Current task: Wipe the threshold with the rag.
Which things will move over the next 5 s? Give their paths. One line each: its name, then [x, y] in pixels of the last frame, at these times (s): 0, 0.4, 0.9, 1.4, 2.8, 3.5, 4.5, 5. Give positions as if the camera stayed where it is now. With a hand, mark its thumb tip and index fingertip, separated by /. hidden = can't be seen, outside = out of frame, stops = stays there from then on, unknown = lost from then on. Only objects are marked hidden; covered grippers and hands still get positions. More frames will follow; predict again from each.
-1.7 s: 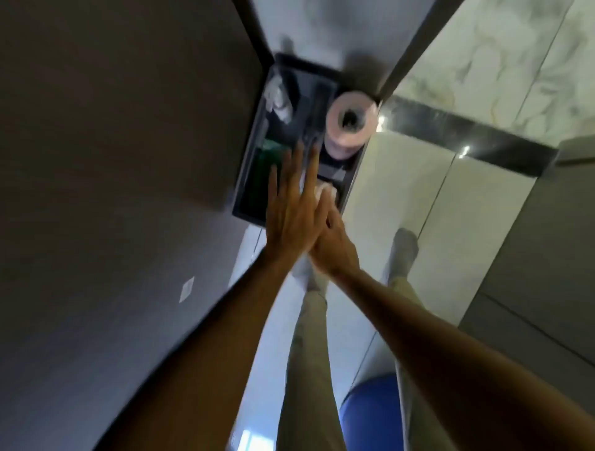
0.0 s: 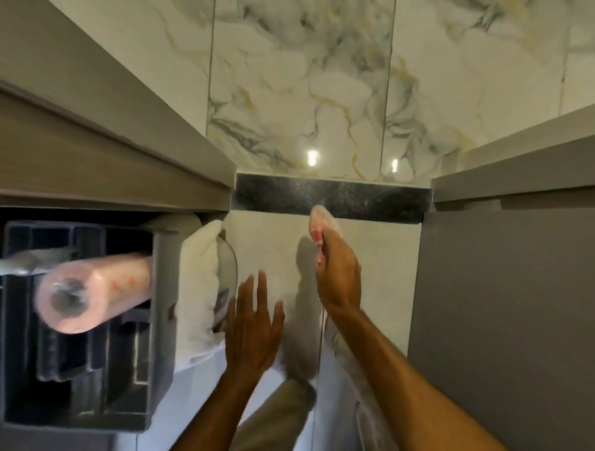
pink and white striped rag: [322, 226] [285, 203] [261, 192] [250, 179] [322, 191] [363, 218] [321, 177] [336, 210]
left hand: [285, 289]/[264, 263] [280, 239]/[265, 222] [263, 241]/[252, 225] [265, 240]/[250, 225] [286, 236]/[280, 214] [305, 236]/[301, 215] [283, 235]/[272, 217] [300, 239]/[295, 219]
right hand: [322, 239]/[326, 224] [284, 215]/[287, 205] [257, 209]/[258, 191] [246, 199]/[245, 178] [309, 203]/[320, 184] [349, 227]/[362, 210] [309, 183]/[318, 164] [331, 222]/[338, 203]

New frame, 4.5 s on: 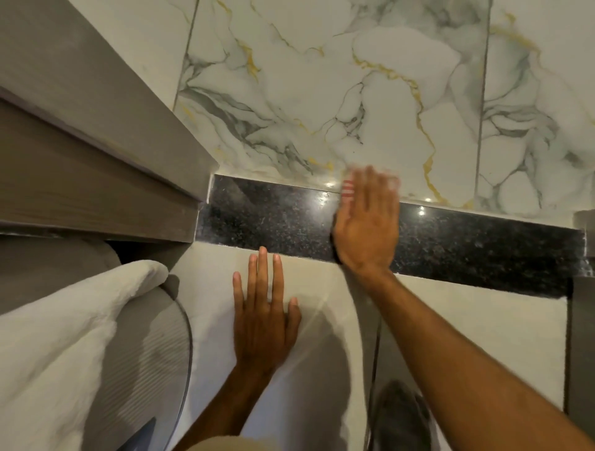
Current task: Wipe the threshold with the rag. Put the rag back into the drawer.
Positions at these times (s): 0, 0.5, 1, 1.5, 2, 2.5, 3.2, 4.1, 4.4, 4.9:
pink and white striped rag: [371, 190] [398, 255] [514, 283] [538, 305] [416, 277] [307, 249] [282, 193] hidden hidden hidden
left hand: [289, 296]/[270, 258] [321, 307]/[314, 265] [368, 314]/[368, 273] [368, 313]/[369, 272] [329, 312]/[315, 273] [240, 308]/[216, 276] [238, 306]/[214, 275] unknown
right hand: [347, 198]/[366, 166] [386, 279]/[404, 242] [479, 295]/[512, 268] [499, 310]/[542, 294] [388, 303]/[407, 267] [302, 278]/[302, 237] [259, 216]/[272, 177] unknown

